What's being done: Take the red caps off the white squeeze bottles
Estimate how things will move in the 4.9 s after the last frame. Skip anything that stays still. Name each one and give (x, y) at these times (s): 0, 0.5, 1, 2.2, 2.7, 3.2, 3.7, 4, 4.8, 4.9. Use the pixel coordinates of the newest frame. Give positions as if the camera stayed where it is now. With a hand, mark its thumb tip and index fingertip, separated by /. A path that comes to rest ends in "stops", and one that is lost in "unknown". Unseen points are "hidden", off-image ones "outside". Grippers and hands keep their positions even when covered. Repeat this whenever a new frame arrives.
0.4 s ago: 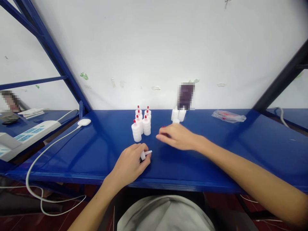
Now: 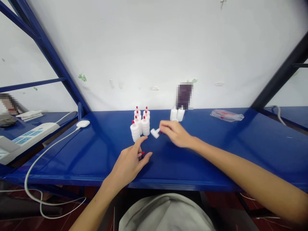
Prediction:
white nozzle lid: (155, 133) (174, 115) (180, 132) (175, 116) (174, 119) stops
white nozzle lid: hidden hidden hidden (137, 157) (136, 156) (147, 155) (156, 153) (157, 150) (155, 155) (156, 155)
small red cap: (143, 153) (141, 152) (138, 150) (141, 151) (140, 151) (140, 146) (161, 148) (160, 147) (169, 125) (170, 122)
left hand: (150, 153)/(148, 139) (143, 152)/(137, 164) (134, 153)/(135, 160) (146, 150)/(139, 161) (146, 151)/(140, 161) (141, 150)/(143, 151) (160, 156)/(156, 153) (159, 152)/(158, 152) (158, 154)/(155, 157) (158, 153)/(156, 156)
right hand: (160, 128)/(165, 134) (177, 113)/(179, 119) (176, 115)/(178, 118) (175, 115)/(172, 112) (173, 122)/(171, 119) (167, 134)/(168, 135) (162, 151)/(161, 151) (162, 149)/(163, 151) (174, 127)/(168, 128) (175, 125)/(168, 124)

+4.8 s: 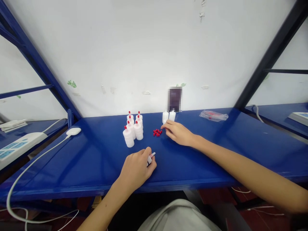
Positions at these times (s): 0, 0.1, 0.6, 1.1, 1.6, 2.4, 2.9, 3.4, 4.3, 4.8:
white nozzle lid: (150, 159) (150, 159) (150, 159) (150, 160) (150, 159) (168, 115) (167, 117) (167, 118) (166, 121) (166, 121)
small red cap: (162, 128) (163, 126) (161, 134) (161, 134) hidden hidden hidden hidden hidden hidden
left hand: (152, 157)/(150, 160) (153, 157)/(150, 160) (153, 158)/(150, 161) (154, 158)/(151, 162) (154, 158)/(151, 161) (155, 157)/(154, 145) (155, 157)/(155, 149) (154, 157)/(154, 150) (152, 158)/(148, 160) (155, 160)/(149, 162)
right hand: (166, 130)/(162, 131) (168, 128)/(161, 127) (163, 135)/(161, 136) (162, 135)/(161, 136) (158, 140)/(162, 144) (173, 112)/(173, 115) (170, 114)/(170, 116) (165, 123)/(167, 125) (154, 156)/(156, 158) (156, 159)/(161, 160)

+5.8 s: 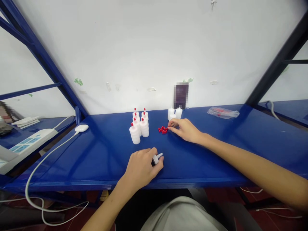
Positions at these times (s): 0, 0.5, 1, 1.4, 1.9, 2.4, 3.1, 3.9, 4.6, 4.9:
white nozzle lid: (156, 159) (156, 159) (155, 154) (167, 119) (172, 110) hidden hidden hidden hidden hidden
white nozzle lid: (133, 130) (133, 130) (133, 130) (133, 130) (135, 131) (139, 143) (153, 157) (154, 156) (150, 156) (147, 153)
small red cap: (132, 124) (132, 124) (132, 124) (132, 124) (134, 125) (139, 136) (158, 155) hidden hidden (170, 125)
left hand: (161, 157)/(154, 162) (161, 157)/(154, 162) (161, 155)/(156, 154) (146, 144)/(139, 130) (145, 146)/(140, 131) (143, 145)/(137, 138) (157, 159)/(152, 160) (156, 160)/(151, 160) (152, 156)/(148, 160) (153, 154)/(146, 162)
right hand: (169, 129)/(168, 128) (168, 131)/(167, 131) (161, 149)/(164, 152) (171, 114)/(176, 122) (173, 104)/(179, 111) (168, 116)/(173, 123) (160, 155)/(161, 158) (157, 156)/(161, 155) (170, 136)/(170, 140) (171, 127)/(169, 125)

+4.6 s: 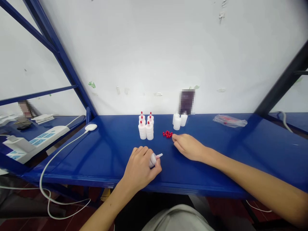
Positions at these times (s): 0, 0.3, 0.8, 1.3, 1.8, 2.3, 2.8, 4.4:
white nozzle lid: (154, 158) (151, 155) (152, 156) (154, 157) (155, 157) (155, 158) (155, 158) (184, 128)
small red cap: hidden (175, 129) (171, 135) (171, 134) (171, 136) hidden hidden hidden
left hand: (156, 158)/(152, 162) (157, 156)/(150, 163) (157, 157)/(148, 166) (158, 159)/(152, 163) (160, 160)/(153, 163) (160, 161)/(154, 163) (160, 160)/(153, 163) (162, 172)/(161, 178)
right hand: (175, 140)/(175, 144) (176, 132)/(174, 130) (174, 138)/(171, 138) (174, 139)/(169, 137) (173, 138)/(172, 139) (173, 139)/(172, 139) (171, 134)/(173, 139) (169, 151)/(171, 155)

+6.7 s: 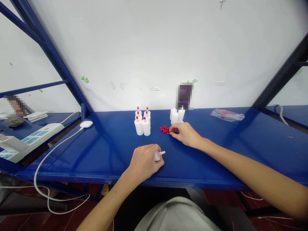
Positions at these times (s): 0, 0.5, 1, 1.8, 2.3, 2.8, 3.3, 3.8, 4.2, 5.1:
white nozzle lid: (158, 155) (158, 155) (181, 113) (181, 120) stops
white nozzle lid: hidden hidden (156, 154) (155, 154) (156, 157) (157, 156) (157, 156) (153, 157) (154, 158) (168, 124)
small red cap: hidden hidden (160, 152) (158, 148) (161, 149) (164, 151) (166, 141) (167, 133) (166, 133) hidden
left hand: (158, 155)/(159, 155) (159, 155)/(160, 154) (161, 153)/(159, 154) (158, 152)/(159, 152) (160, 157)/(159, 157) (162, 155)/(156, 160) (160, 155)/(158, 158) (163, 157)/(156, 163) (164, 156)/(155, 162) (160, 151)/(155, 152)
right hand: (172, 133)/(170, 134) (168, 138)/(166, 138) (186, 111)/(187, 118) (182, 117)/(185, 119) (160, 156)/(161, 159) (162, 155)/(164, 159) (161, 148)/(170, 158) (168, 137)/(170, 138) (167, 137)/(169, 137) (177, 121)/(178, 128)

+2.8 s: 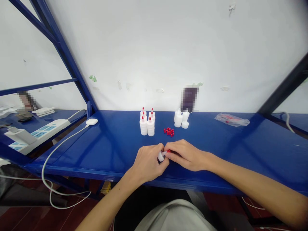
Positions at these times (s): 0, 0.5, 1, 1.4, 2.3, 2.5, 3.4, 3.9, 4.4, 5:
white nozzle lid: (161, 156) (162, 156) (157, 157) (159, 157) (174, 125) (188, 115) (186, 122) stops
small red cap: (168, 151) (170, 142) (171, 134) (170, 135) hidden hidden hidden hidden hidden hidden
small red cap: hidden hidden hidden hidden (159, 153) (157, 151) (167, 140) (172, 134) (170, 136) (170, 133)
left hand: (166, 156)/(160, 160) (164, 155)/(162, 158) (167, 158)/(160, 163) (167, 156)/(158, 162) (165, 151)/(159, 152) (154, 150)/(154, 158) (164, 155)/(163, 157) (162, 152)/(163, 151) (164, 156)/(162, 159) (165, 156)/(162, 159)
right hand: (167, 156)/(168, 159) (166, 149)/(174, 159) (172, 139)/(174, 140) (171, 138)/(173, 139) (182, 123)/(182, 130) (193, 112)/(194, 117) (164, 153)/(168, 156) (175, 130)/(179, 141) (171, 141)/(172, 139) (172, 136)/(173, 135)

